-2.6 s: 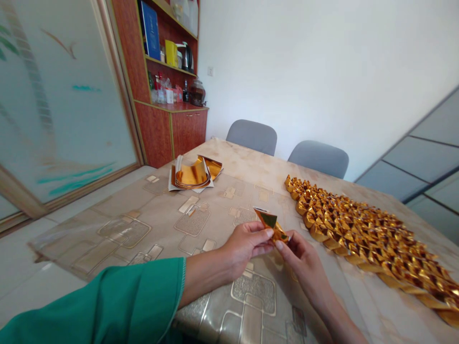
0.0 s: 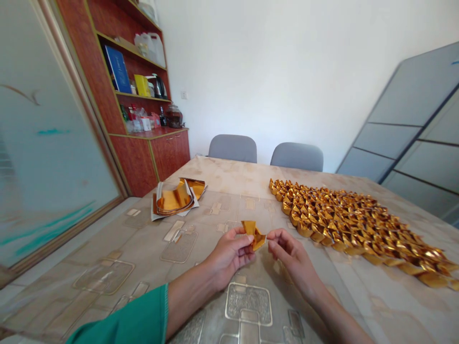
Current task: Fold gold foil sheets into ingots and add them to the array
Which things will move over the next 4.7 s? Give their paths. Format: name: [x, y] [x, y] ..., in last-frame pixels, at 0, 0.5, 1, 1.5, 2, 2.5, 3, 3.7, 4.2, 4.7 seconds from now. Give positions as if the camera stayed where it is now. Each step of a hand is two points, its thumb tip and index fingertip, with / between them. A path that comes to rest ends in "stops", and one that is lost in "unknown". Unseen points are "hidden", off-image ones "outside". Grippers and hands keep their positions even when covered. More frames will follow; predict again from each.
folded gold foil ingot: [253, 235] [253, 232] [255, 232] [256, 233] [257, 237] [255, 237] [255, 234] [263, 234] [260, 244] [262, 248]
left hand: [257, 237]/[250, 232] [258, 234]/[246, 231] [261, 237]/[252, 228] [261, 239]/[253, 230] [263, 245]/[260, 236] [263, 242]/[257, 237] [263, 240]/[251, 232] [259, 241]/[268, 236] [260, 235]/[258, 240] [261, 234]/[260, 235]
right hand: [270, 240]/[267, 244] [269, 240]/[269, 252] [266, 243]/[272, 255] [266, 246]/[271, 258] [264, 249]/[270, 258] [264, 243]/[268, 256] [262, 245]/[266, 255] [269, 241]/[272, 255] [266, 241]/[266, 248] [263, 246]/[270, 258]

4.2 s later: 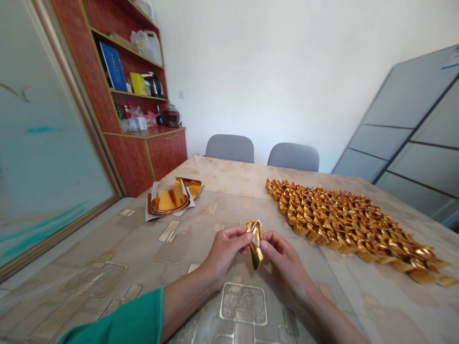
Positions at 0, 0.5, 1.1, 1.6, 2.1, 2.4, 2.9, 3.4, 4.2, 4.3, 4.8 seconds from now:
left hand: [256, 235]/[253, 240] [257, 233]/[256, 234] [256, 234]/[250, 235] [253, 239]/[247, 238] [257, 241]/[249, 242] [259, 240]/[253, 242] [261, 243]/[259, 242] stops
right hand: [262, 241]/[262, 248] [258, 245]/[265, 257] [264, 240]/[264, 250] [262, 258]/[255, 260] [264, 261]/[258, 266] [262, 249]/[264, 257] [263, 243]/[268, 255] [264, 242]/[267, 254] [264, 246]/[265, 250] [264, 246]/[266, 247] [264, 246]/[271, 242]

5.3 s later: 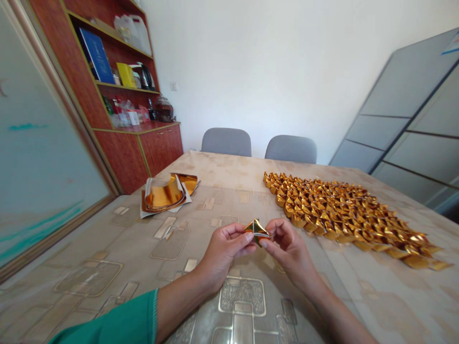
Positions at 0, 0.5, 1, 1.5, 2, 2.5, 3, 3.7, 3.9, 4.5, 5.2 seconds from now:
folded gold foil ingot: [257, 230] [254, 229] [255, 230] [255, 237] [256, 243] [258, 236] [258, 236] [259, 236] [257, 233] [258, 236] [255, 233]
right hand: [262, 239]/[268, 235] [262, 244]/[262, 237] [263, 241]/[265, 244] [260, 246]/[259, 250] [254, 256]/[252, 258] [259, 242]/[262, 246] [258, 240]/[265, 249] [256, 245]/[262, 244] [259, 241]/[266, 242] [262, 236]/[267, 247] [258, 240]/[263, 246]

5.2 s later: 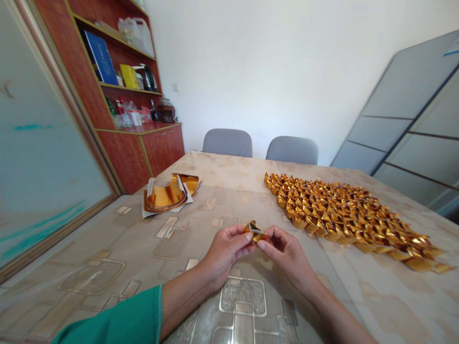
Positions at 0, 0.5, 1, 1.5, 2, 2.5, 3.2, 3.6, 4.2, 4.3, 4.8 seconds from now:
folded gold foil ingot: [256, 233] [257, 236] [259, 237] [261, 250] [264, 248] [266, 245] [269, 239] [268, 240] [267, 240] [266, 243] [266, 248]
left hand: [258, 236]/[254, 234] [258, 238]/[252, 237] [258, 238]/[252, 236] [264, 247]/[256, 249] [260, 234]/[258, 244] [262, 243]/[260, 240] [259, 236]/[257, 239] [263, 242]/[261, 244] [264, 241]/[255, 242] [264, 243]/[255, 243] [265, 248]/[257, 247]
right hand: [259, 241]/[264, 247] [258, 241]/[264, 251] [257, 242]/[262, 251] [260, 239]/[265, 250] [263, 236]/[268, 246] [270, 236]/[271, 242] [271, 231]/[273, 240] [270, 232]/[272, 239] [278, 227]/[262, 241] [271, 230]/[261, 244] [269, 241]/[264, 255]

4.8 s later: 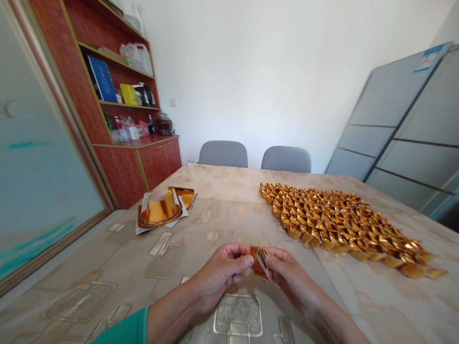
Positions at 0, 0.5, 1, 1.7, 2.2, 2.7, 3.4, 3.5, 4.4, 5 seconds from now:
folded gold foil ingot: [260, 262] [263, 272] [263, 275] [262, 271] [257, 267] [252, 266] [250, 265] [249, 265] [247, 258] [254, 247]
left hand: [257, 261]/[251, 261] [258, 266]/[254, 266] [259, 269]/[255, 268] [256, 267]/[247, 266] [252, 262]/[253, 248] [257, 257]/[254, 251] [254, 258]/[252, 254] [254, 260]/[253, 255] [247, 263]/[248, 251] [248, 253]/[252, 242]
right hand: [262, 254]/[258, 269] [265, 261]/[263, 271] [266, 255]/[268, 274] [266, 257]/[269, 265] [263, 253]/[265, 259] [260, 255]/[260, 265] [259, 258]/[259, 262] [259, 260]/[260, 265] [259, 261]/[255, 264] [266, 251]/[265, 261]

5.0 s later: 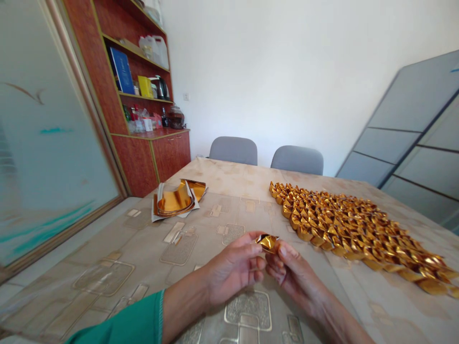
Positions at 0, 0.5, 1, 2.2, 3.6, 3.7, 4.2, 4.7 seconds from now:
folded gold foil ingot: [268, 244] [266, 257] [262, 257] [259, 257] [263, 245] stops
left hand: [263, 249]/[265, 239] [263, 259]/[265, 249] [264, 256]/[262, 248] [262, 252]/[261, 251] [261, 249]/[253, 236] [262, 251]/[254, 237] [264, 250]/[255, 242] [261, 249]/[255, 240]
right hand: [280, 249]/[278, 259] [280, 250]/[271, 260] [269, 259]/[267, 260] [270, 257]/[266, 264] [272, 254]/[267, 241] [266, 261]/[265, 244] [264, 261]/[263, 255] [264, 257]/[263, 250]

